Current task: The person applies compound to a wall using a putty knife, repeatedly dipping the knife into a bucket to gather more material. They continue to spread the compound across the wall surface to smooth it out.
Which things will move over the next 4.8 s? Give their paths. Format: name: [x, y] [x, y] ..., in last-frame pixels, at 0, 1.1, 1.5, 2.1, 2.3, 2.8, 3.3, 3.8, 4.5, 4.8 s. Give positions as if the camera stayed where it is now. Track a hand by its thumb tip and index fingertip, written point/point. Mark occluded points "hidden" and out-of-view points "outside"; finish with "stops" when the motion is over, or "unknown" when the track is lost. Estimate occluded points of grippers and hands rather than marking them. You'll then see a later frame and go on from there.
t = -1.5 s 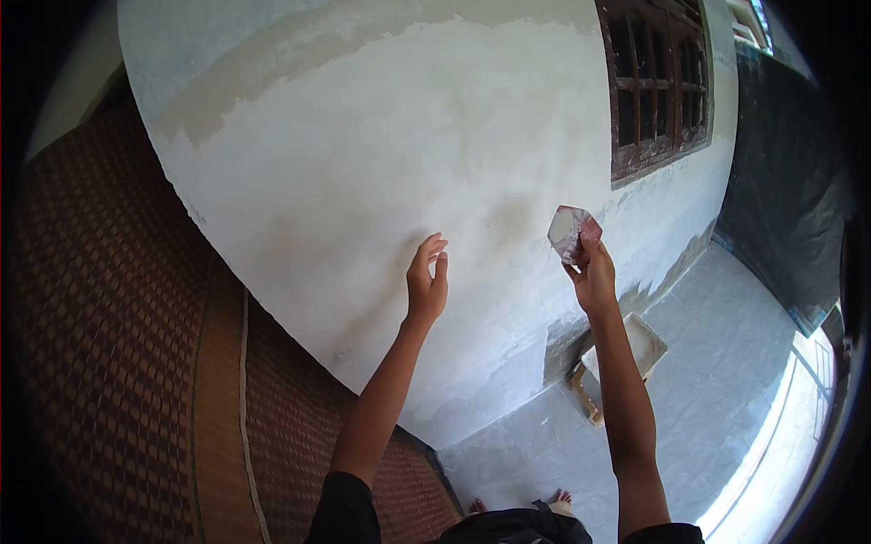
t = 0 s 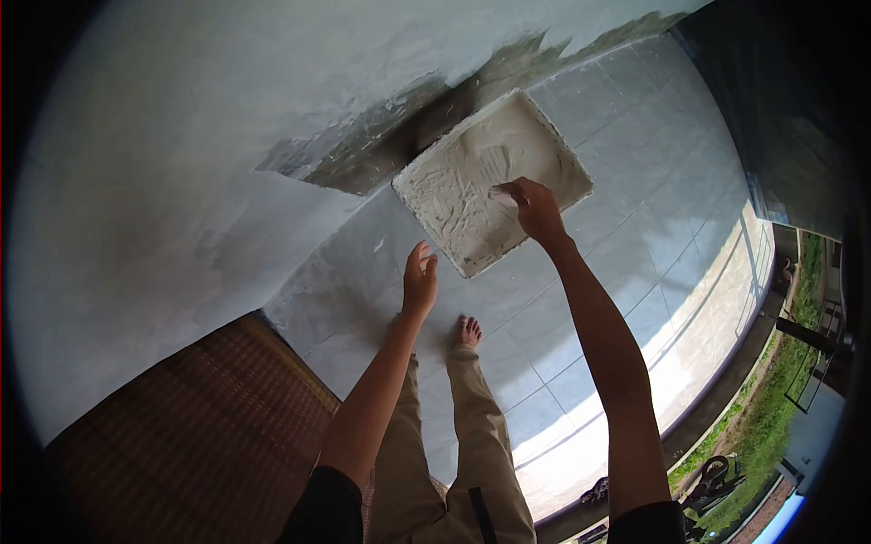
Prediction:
red plastic putty scraper: [505, 194] [500, 228] [503, 227] [503, 228] [502, 229] [496, 211] [422, 234] hidden hidden hidden
left hand: [433, 257]/[423, 242] [446, 255]/[431, 239] [446, 256]/[432, 240] [445, 257]/[432, 239] [444, 257]/[432, 241] [423, 258]/[417, 242] [237, 300]/[240, 261] unknown
right hand: [514, 192]/[510, 190] [509, 222]/[494, 218] [506, 221]/[493, 216] [502, 224]/[494, 216] [499, 227]/[495, 220] [493, 212]/[487, 210] [463, 237]/[428, 192] unknown

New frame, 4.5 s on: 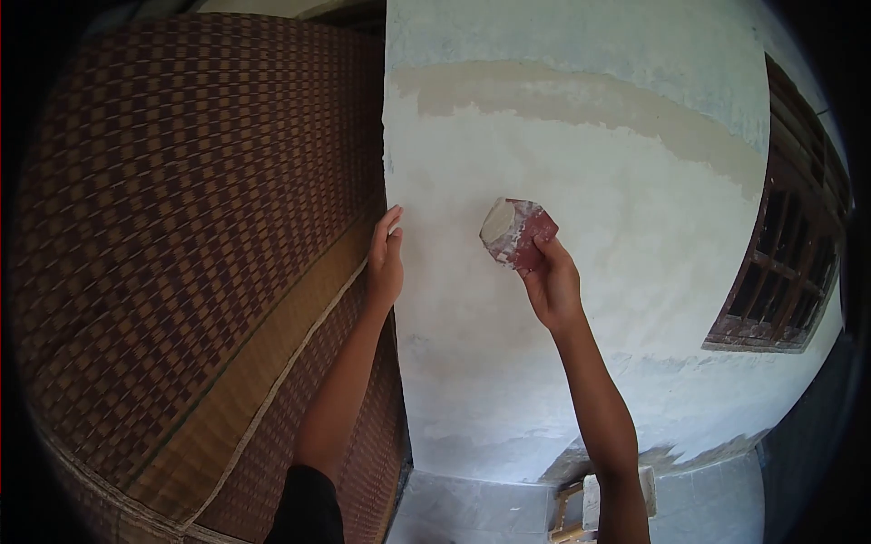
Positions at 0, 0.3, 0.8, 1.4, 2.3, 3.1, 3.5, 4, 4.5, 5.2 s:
red plastic putty scraper: [517, 233] [472, 161] [400, 112] [407, 111] [413, 119] [398, 128] [426, 101] [426, 100] [423, 97] [443, 95]
left hand: [397, 230]/[398, 209] [382, 204]/[383, 183] [385, 179]/[379, 154] [386, 180]/[385, 155] [387, 182]/[386, 156] [386, 167]/[384, 147] [402, 166]/[389, 141] stops
right hand: [542, 233]/[526, 218] [483, 164]/[472, 152] [416, 131]/[394, 106] [412, 130]/[397, 106] [420, 136]/[404, 115] [412, 140]/[405, 130] [429, 97]/[448, 93] [429, 96]/[450, 94] [425, 94]/[447, 91] [447, 91]/[467, 88]

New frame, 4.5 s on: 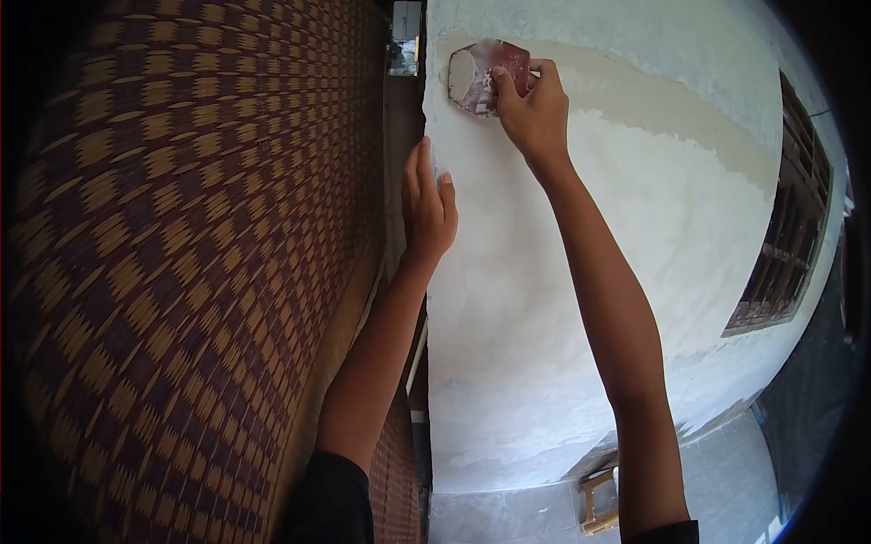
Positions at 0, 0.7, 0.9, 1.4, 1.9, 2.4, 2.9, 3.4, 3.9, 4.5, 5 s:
red plastic putty scraper: [487, 78] [514, 77] [520, 74] [500, 74] [509, 79] [491, 64] [477, 65] [494, 54] [487, 69] [514, 82] [545, 87]
right hand: [496, 73]/[519, 73] [524, 73]/[546, 73] [531, 70]/[549, 71] [510, 71]/[529, 67] [519, 74]/[536, 73] [500, 60]/[519, 50] [486, 55]/[506, 45] [497, 46]/[517, 40] [503, 63]/[523, 59] [524, 78]/[544, 76] [552, 82]/[565, 81]

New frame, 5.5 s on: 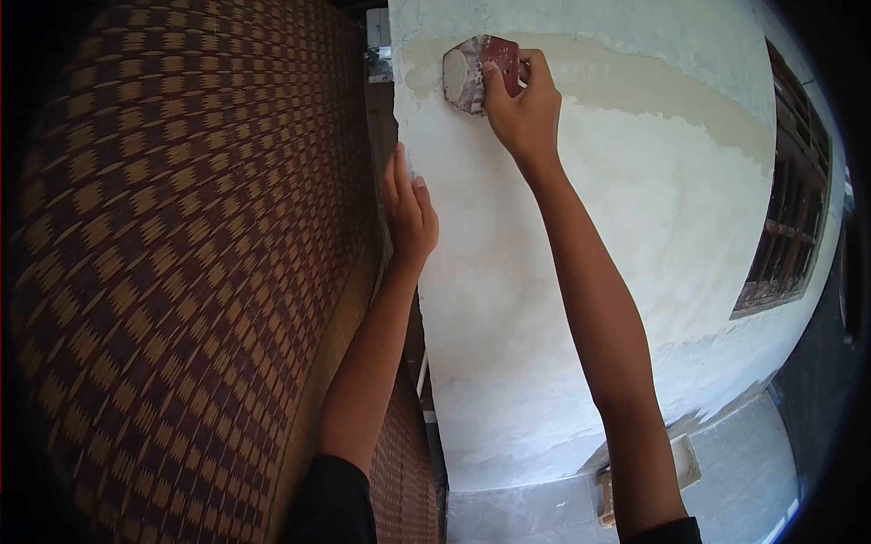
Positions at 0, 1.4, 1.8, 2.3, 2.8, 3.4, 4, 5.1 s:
red plastic putty scraper: [480, 73] [453, 75] [447, 69] [473, 72] [509, 66] [453, 66] [509, 69] [549, 74]
right hand: [489, 67]/[506, 60] [469, 70]/[484, 61] [458, 62]/[473, 51] [483, 65]/[501, 55] [514, 58]/[529, 57] [464, 59]/[482, 51] [515, 61]/[530, 57] [559, 70]/[568, 66]

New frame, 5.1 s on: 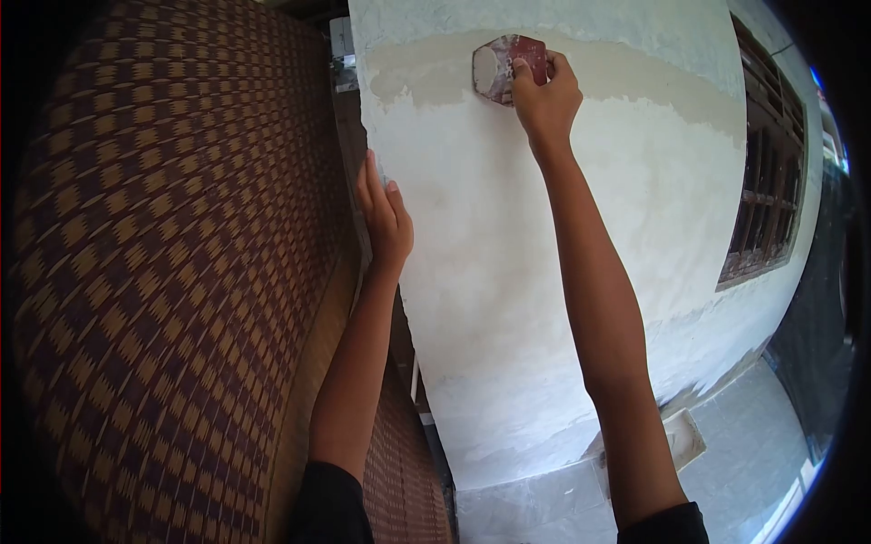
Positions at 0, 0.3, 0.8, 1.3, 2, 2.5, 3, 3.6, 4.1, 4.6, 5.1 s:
red plastic putty scraper: [509, 68] [412, 72] [650, 128] [677, 369] [720, 426] [692, 451] [684, 443] [677, 443] [673, 458] stops
right hand: [518, 63]/[528, 59] [422, 66]/[436, 53] [666, 128]/[662, 125] [685, 370]/[681, 362] [725, 426]/[724, 423] [695, 449]/[695, 449] [685, 443]/[688, 439] [679, 443]/[678, 440] [676, 456]/[672, 454] stops

